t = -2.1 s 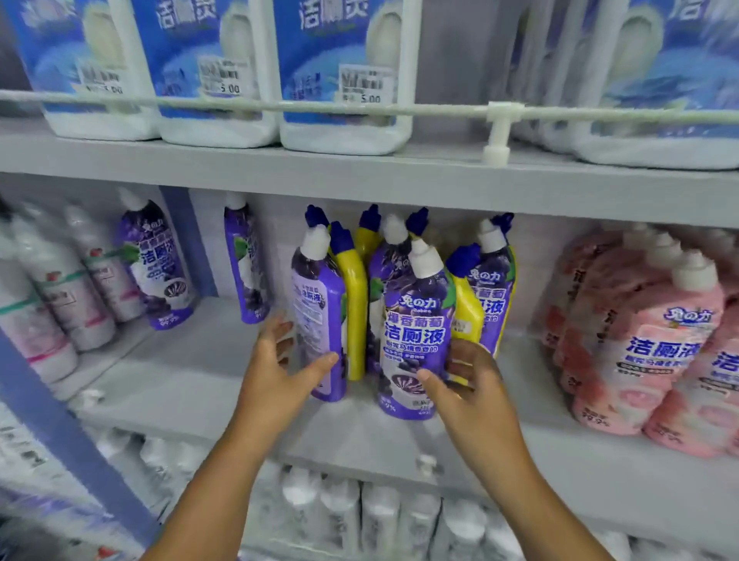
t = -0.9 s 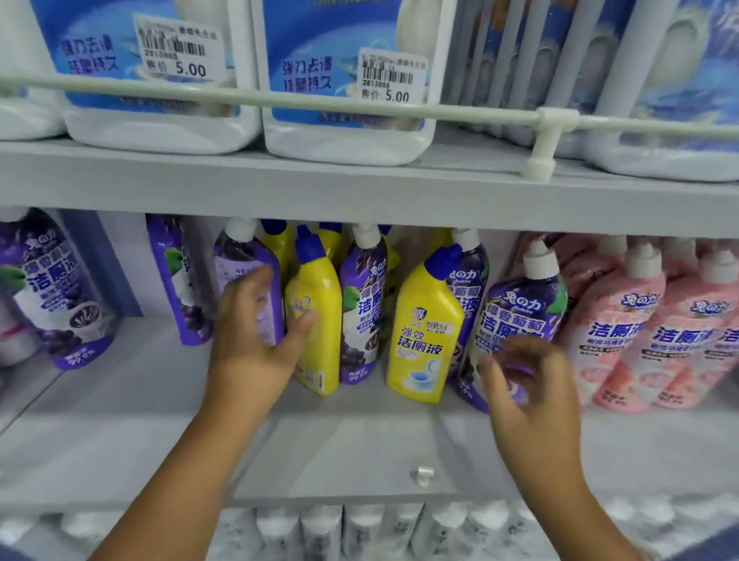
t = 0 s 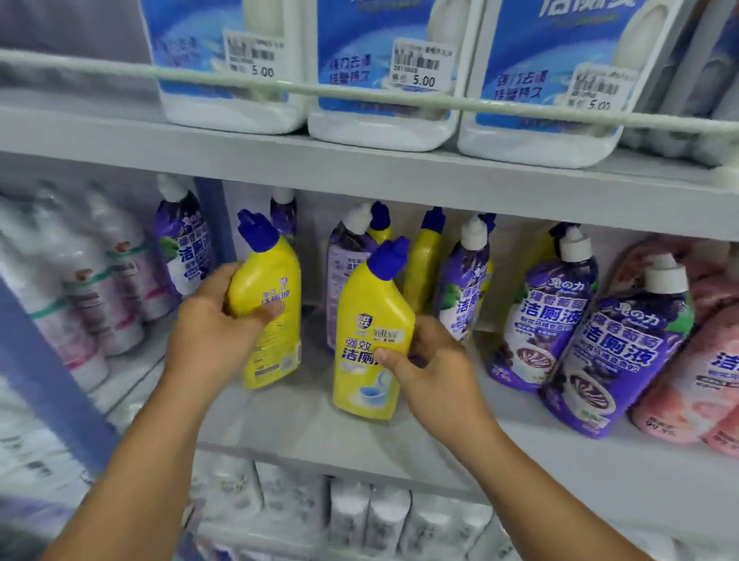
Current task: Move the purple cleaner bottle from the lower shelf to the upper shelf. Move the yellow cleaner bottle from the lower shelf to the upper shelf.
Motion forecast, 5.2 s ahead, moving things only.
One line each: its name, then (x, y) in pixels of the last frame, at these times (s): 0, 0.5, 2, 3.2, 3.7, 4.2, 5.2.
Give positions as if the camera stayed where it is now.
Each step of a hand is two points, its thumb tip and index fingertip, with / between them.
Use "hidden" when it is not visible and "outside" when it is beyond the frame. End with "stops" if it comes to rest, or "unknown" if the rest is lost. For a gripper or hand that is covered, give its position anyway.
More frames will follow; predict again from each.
yellow cleaner bottle with blue cap: (268, 303) (216, 293) (219, 258) stops
yellow cleaner bottle with blue cap: (373, 333) (282, 312) (310, 280) stops
yellow cleaner bottle with blue cap: (423, 264) (423, 264) (423, 264) (260, 360) (169, 317) (167, 312) (167, 312)
yellow cleaner bottle with blue cap: (540, 254) (540, 254) (540, 254) (399, 382) (249, 333) (260, 271) (260, 271)
yellow cleaner bottle with blue cap: (486, 254) (486, 254) (486, 254) (486, 254) (486, 254) (486, 254) (298, 384)
yellow cleaner bottle with blue cap: hidden hidden (537, 277) (537, 277) (537, 277) (537, 277) (425, 353)
left hand: (281, 305)/(265, 274) (220, 287)/(196, 265) (474, 307)/(450, 267) (264, 383)/(245, 354) (175, 336)/(144, 322) (478, 339)/(456, 321) (323, 415)/(298, 381)
right hand: (375, 354)/(388, 336) (303, 339)/(317, 325) (696, 319)/(706, 293) (382, 349)/(396, 310) (228, 311)/(263, 265) (526, 279)/(544, 272) (412, 361)/(424, 323)

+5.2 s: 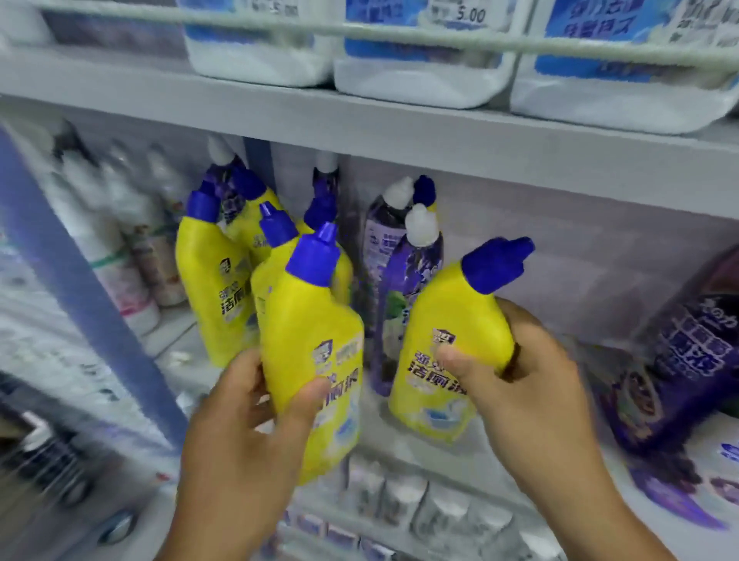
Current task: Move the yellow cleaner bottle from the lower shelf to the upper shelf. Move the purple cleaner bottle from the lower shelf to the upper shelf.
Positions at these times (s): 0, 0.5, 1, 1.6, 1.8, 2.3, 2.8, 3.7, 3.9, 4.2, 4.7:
purple cleaner bottle: (704, 463) (704, 463) (704, 463) (704, 463) (704, 463) (704, 463) (704, 463) (704, 463) (704, 463) (704, 463) outside
purple cleaner bottle: (406, 289) (406, 289) (406, 289) (435, 292) (472, 297) (500, 278) (511, 268) (505, 262) (504, 261) (508, 258) (545, 257)
purple cleaner bottle: (681, 364) (681, 364) (681, 364) (678, 362) (659, 345) (580, 298) (570, 284) (563, 274) (563, 275) (564, 271) (592, 273)
yellow cleaner bottle with blue cap: (312, 359) (238, 297) (250, 306) stops
yellow cleaner bottle with blue cap: (453, 345) (312, 317) (314, 307) stops
left hand: (336, 393)/(315, 355) (250, 314)/(224, 309) (363, 350)/(340, 303) (446, 313)/(419, 288) (479, 313)/(463, 294) (496, 306)/(489, 283) (506, 304)/(494, 277) (488, 294)/(482, 273) (479, 296)/(474, 276) (484, 299)/(482, 283) (440, 274)/(382, 241)
right hand: (438, 351)/(455, 313) (292, 316)/(323, 274) (411, 345)/(433, 303) (693, 291)/outside (679, 281)/(709, 263) (580, 294)/(618, 256) (552, 317)/(577, 298) (532, 301)/(563, 288) (534, 308)/(564, 291) (543, 312)/(586, 301) outside

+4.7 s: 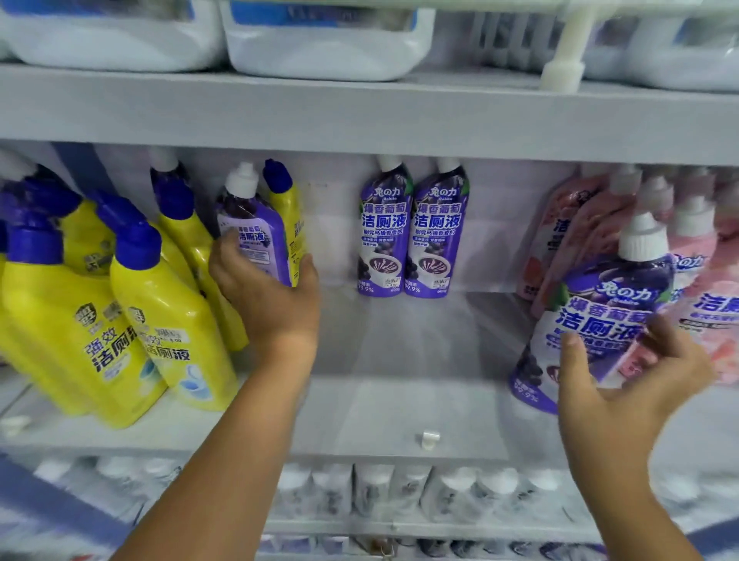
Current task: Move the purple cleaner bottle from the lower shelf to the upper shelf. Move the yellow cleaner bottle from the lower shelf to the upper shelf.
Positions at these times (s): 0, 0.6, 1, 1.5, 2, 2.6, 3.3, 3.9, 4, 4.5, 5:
purple cleaner bottle: (254, 237) (280, 254) (365, 270) (373, 270) (382, 258) (385, 247) (380, 234) stops
purple cleaner bottle: (595, 322) (548, 307) (490, 291) (474, 285) (466, 261) (444, 247) (440, 242) stops
yellow cleaner bottle with blue cap: (78, 330) (78, 330) (78, 330) (78, 330) (78, 330) (78, 330) (78, 330) (79, 324) (89, 323) (165, 291) (172, 276)
yellow cleaner bottle with blue cap: (173, 324) (173, 324) (173, 324) (173, 324) (173, 324) (173, 324) (173, 324) (192, 324) (222, 311) (304, 270) (281, 216)
left hand: (310, 257)/(241, 235) (308, 299)/(278, 291) (376, 320)/(364, 296) (386, 321)/(366, 296) (393, 305)/(367, 284) (386, 287)/(366, 270) (283, 332)/(275, 317) (73, 377)/(39, 355) (106, 369)/(61, 345) (196, 321)/(162, 309) (52, 335)/(2, 328)
right hand: (571, 340)/(648, 317) (499, 335)/(548, 323) (452, 359)/(503, 298) (443, 346)/(479, 288) (451, 306)/(473, 283) (440, 285)/(454, 264) (360, 319)/(368, 312) (182, 351)/(194, 322) (211, 335)/(226, 309) (288, 285)/(311, 279) (272, 287)/(290, 281)

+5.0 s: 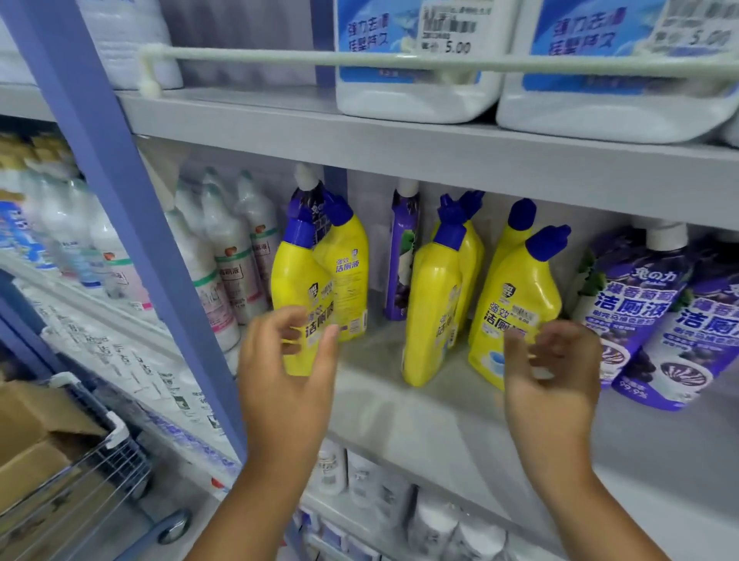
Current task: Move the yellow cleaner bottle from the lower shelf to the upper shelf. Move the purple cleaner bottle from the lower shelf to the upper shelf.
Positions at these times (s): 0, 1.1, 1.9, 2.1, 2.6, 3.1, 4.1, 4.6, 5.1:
purple cleaner bottle: (307, 206) (307, 206) (300, 222) (299, 222) (283, 266) (297, 286) (320, 294) (366, 336) (678, 391)
purple cleaner bottle: (402, 252) (402, 252) (402, 252) (397, 254) (401, 260) (424, 344) (447, 359) (483, 364) (726, 396)
yellow cleaner bottle with blue cap: (344, 272) (501, 340) (537, 323) stops
yellow cleaner bottle with blue cap: (301, 295) (342, 269) (350, 252) stops
left hand: (335, 327)/(309, 313) (351, 294)/(323, 287) (325, 223)/(301, 211) (321, 232)/(303, 211) (306, 261)/(286, 237) (335, 300)/(319, 262) (334, 347)/(327, 313) (366, 388)/(364, 362) (621, 436)/(624, 396)
right hand: (506, 330)/(537, 332) (509, 320)/(537, 297) (408, 261)/(422, 236) (384, 208)/(390, 206) (381, 222)/(396, 214) (373, 301)/(407, 277) (358, 387)/(426, 337) (460, 418)/(478, 373) outside

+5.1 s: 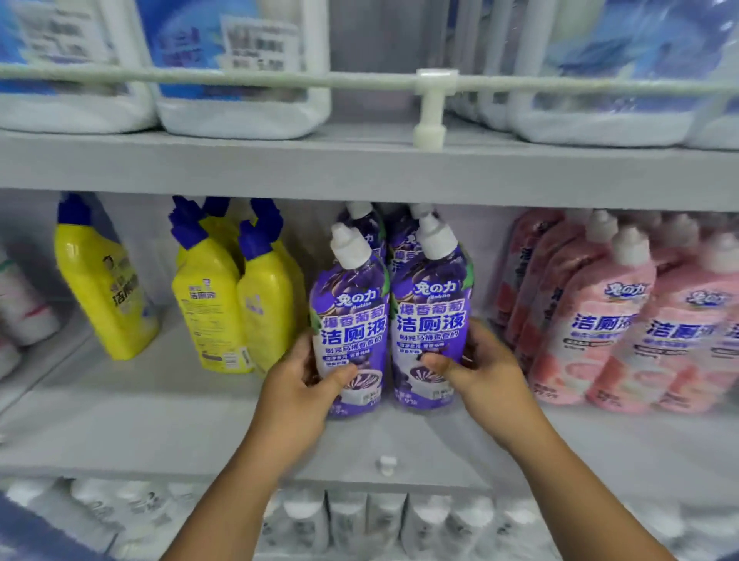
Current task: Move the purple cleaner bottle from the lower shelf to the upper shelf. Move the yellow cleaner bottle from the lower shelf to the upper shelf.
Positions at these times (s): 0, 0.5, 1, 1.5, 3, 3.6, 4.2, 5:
purple cleaner bottle: (350, 324) (360, 295) (354, 282) (355, 283) (191, 256) stops
purple cleaner bottle: (430, 318) (423, 297) (415, 287) (416, 286) (247, 265) stops
yellow cleaner bottle with blue cap: (267, 303) (267, 303) (267, 303) (267, 303) (198, 337) (248, 345) (334, 335) (277, 303)
yellow cleaner bottle with blue cap: (191, 226) (191, 226) (191, 226) (191, 226) (191, 226) (191, 226) (191, 226) (219, 275)
yellow cleaner bottle with blue cap: (211, 298) (211, 298) (211, 298) (211, 298) (146, 332) (139, 354) (49, 325) outside
yellow cleaner bottle with blue cap: (283, 254) (283, 254) (283, 254) (283, 254) (283, 254) (283, 254) (283, 254) (268, 288)
left hand: (348, 371)/(343, 339) (358, 334)/(341, 314) (342, 319)/(327, 298) (347, 325)/(332, 302) (173, 373)/(155, 304) (164, 403)/(145, 358) (85, 362)/(69, 334) (220, 266)/(204, 232)
right hand: (425, 363)/(435, 326) (409, 348)/(425, 316) (409, 335)/(426, 312) (413, 337)/(429, 314) (176, 380)/(224, 308) (250, 372)/(267, 331) (341, 353)/(349, 331) (251, 273)/(283, 241)

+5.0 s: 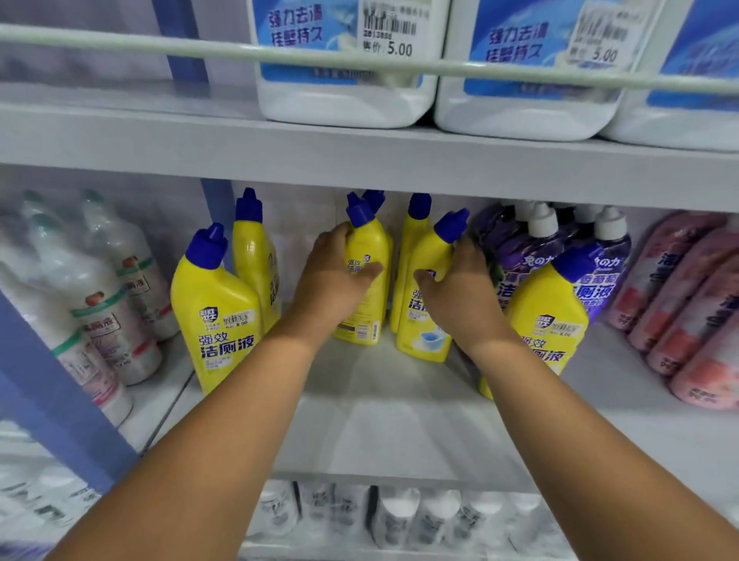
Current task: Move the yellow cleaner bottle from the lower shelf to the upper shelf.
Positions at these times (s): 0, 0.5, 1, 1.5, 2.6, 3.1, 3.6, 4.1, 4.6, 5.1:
yellow cleaner bottle with blue cap: (376, 208) (376, 208) (376, 208) (376, 208) (358, 251) (358, 264) (370, 260) stops
yellow cleaner bottle with blue cap: (255, 257) (255, 257) (255, 257) (255, 257) (254, 261) (288, 264) (318, 258) (321, 235) stops
yellow cleaner bottle with blue cap: (363, 274) (312, 320) (365, 355) (355, 368) (355, 368) (355, 368) (355, 368) (348, 365) (314, 324) (328, 333)
yellow cleaner bottle with blue cap: (215, 315) (215, 315) (215, 315) (222, 306) (173, 313) stops
yellow cleaner bottle with blue cap: (430, 289) (453, 331) (479, 340) (466, 320) (466, 320) (466, 320) (466, 320) (466, 320) (453, 330) (422, 326)
left hand: (378, 266)/(354, 230) (324, 308)/(292, 282) (375, 349)/(354, 303) (276, 296)/(214, 276) (285, 284)/(245, 275) (289, 277)/(280, 268) (311, 265)/(309, 254) (339, 412)/(315, 359) (339, 358)/(302, 351) (344, 388)/(314, 314)
right hand: (420, 275)/(449, 243) (448, 307)/(471, 280) (477, 324)/(503, 311) (520, 301)/(537, 284) (351, 229)/(378, 220) (360, 234)/(371, 240) (372, 234)/(385, 229) (508, 350)/(545, 314) (426, 353)/(458, 324) (411, 385)/(429, 313)

